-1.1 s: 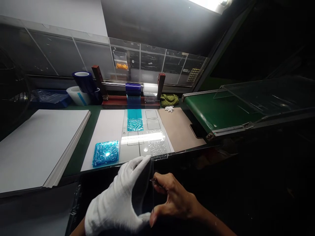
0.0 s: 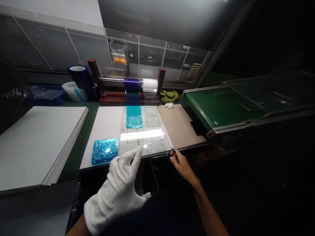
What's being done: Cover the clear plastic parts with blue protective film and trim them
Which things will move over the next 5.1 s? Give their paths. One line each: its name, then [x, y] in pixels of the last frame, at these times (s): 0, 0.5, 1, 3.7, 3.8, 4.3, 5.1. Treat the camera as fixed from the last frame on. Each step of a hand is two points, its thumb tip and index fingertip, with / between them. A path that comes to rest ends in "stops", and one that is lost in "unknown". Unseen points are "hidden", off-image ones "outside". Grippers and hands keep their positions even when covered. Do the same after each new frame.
slim metal craft knife: [174, 152] [183, 132] [190, 130] [190, 130] [190, 130] [190, 130] [189, 125]
clear square plastic part: [147, 177] [145, 164] [155, 147] stops
blue protective film strip: [133, 111] [133, 111] [133, 111] [134, 118] [133, 123] [132, 127] [135, 119]
left hand: [148, 189]/[141, 147] [153, 169]/[134, 144] [152, 141]/[144, 128] [129, 133]/[126, 137] [129, 142]/[125, 148] [127, 160]/[127, 163] [139, 159]/[136, 165]
right hand: [171, 157]/[170, 156] [185, 131]/[183, 126] [155, 155]/[159, 132] [140, 137]/[141, 144] [141, 147]/[142, 153] [138, 161]/[141, 167] [186, 124]/[188, 124]

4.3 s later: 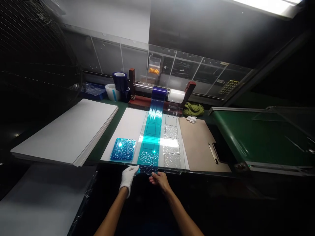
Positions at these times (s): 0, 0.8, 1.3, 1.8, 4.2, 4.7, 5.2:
slim metal craft knife: [213, 153] [212, 147] [184, 153] [172, 153] [192, 151] [172, 136] [194, 142]
clear square plastic part: [172, 161] [172, 161] [172, 161] [172, 161] [150, 140] stops
blue protective film strip: [152, 134] [155, 122] stops
left hand: [141, 166]/[140, 169] [152, 169]/[148, 174] [160, 164]/[162, 157] [158, 167]/[163, 158] [157, 132]/[154, 131] [163, 135]/[167, 139] [166, 135]/[165, 138]
right hand: [151, 171]/[152, 178] [209, 144]/[211, 145] [186, 151]/[183, 152] [170, 150]/[169, 153] [188, 147]/[188, 149] [169, 134]/[169, 138] [191, 140]/[190, 143]

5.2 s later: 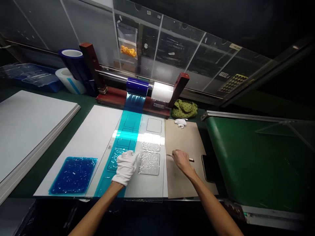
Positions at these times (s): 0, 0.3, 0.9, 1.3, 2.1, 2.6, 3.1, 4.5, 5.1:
slim metal craft knife: [179, 157] [173, 178] [168, 177] [175, 179] [173, 174] [132, 176] [117, 175] [137, 186] [125, 148]
clear square plastic part: [150, 163] [150, 163] [137, 144] [128, 130] [127, 136] [126, 139] stops
left hand: [138, 155]/[140, 155] [144, 173]/[142, 168] unknown
right hand: [175, 155]/[173, 158] [169, 175]/[169, 176] [166, 177]/[166, 181] [172, 178]/[172, 181] [171, 174]/[169, 176] [136, 176]/[125, 172] [114, 175]/[106, 172] [140, 190]/[132, 181] [128, 149]/[120, 146]

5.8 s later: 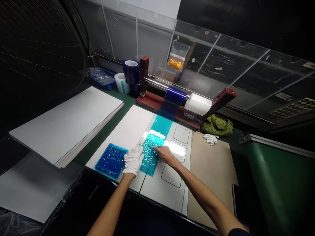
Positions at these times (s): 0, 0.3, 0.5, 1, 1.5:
slim metal craft knife: [157, 149] [171, 157] [171, 170] [162, 177] [177, 182]
clear square plastic part: [147, 161] [147, 161] [147, 161] [147, 159] [112, 160]
left hand: [144, 155]/[143, 148] [144, 154]/[142, 148] [139, 158]/[137, 156] [143, 170]/[144, 167] [109, 171]/[108, 168]
right hand: [158, 150]/[152, 147] [172, 158]/[165, 154] [173, 171]/[169, 168] [163, 180]/[162, 179] [176, 182]/[176, 181]

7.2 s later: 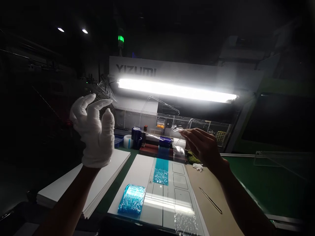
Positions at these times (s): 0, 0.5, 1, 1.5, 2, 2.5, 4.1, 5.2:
slim metal craft knife: [211, 201] [211, 201] [211, 201] hidden hidden hidden [208, 200] outside
clear square plastic part: [129, 115] [149, 151] [146, 165] [141, 178] [147, 174] [157, 196] [175, 201] outside
clear square plastic part: [202, 134] [186, 158] [182, 168] [177, 181] [177, 178] [186, 199] [196, 177] [196, 177]
clear plastic sprue: [175, 128] [167, 154] [161, 163] [156, 173] [161, 176] [170, 192] hidden hidden
right hand: [184, 137]/[179, 133] [177, 158]/[171, 158] [181, 186]/[179, 145] [177, 205]/[173, 155] [181, 191]/[168, 153] [191, 212]/[183, 168] [204, 189]/[202, 191] outside

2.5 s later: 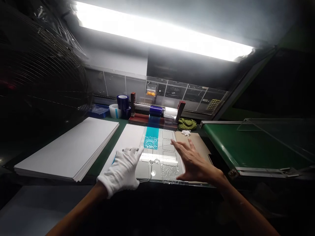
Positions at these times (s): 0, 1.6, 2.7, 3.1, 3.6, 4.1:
slim metal craft knife: hidden [191, 158] [160, 203] [162, 205] [188, 169] [198, 164]
clear square plastic part: [142, 167] [161, 164] [150, 214] [153, 206] [147, 180] [161, 172]
clear square plastic part: [171, 167] [183, 141] stops
left hand: [139, 179]/[144, 147] [170, 169]/[157, 156] outside/[154, 179] outside/[157, 174] [155, 194]/[147, 162] [150, 164]/[173, 173]
right hand: [175, 177]/[171, 140] [188, 151]/[186, 152] outside/[154, 217] outside/[163, 222] [188, 171]/[185, 169] [188, 160]/[187, 153]

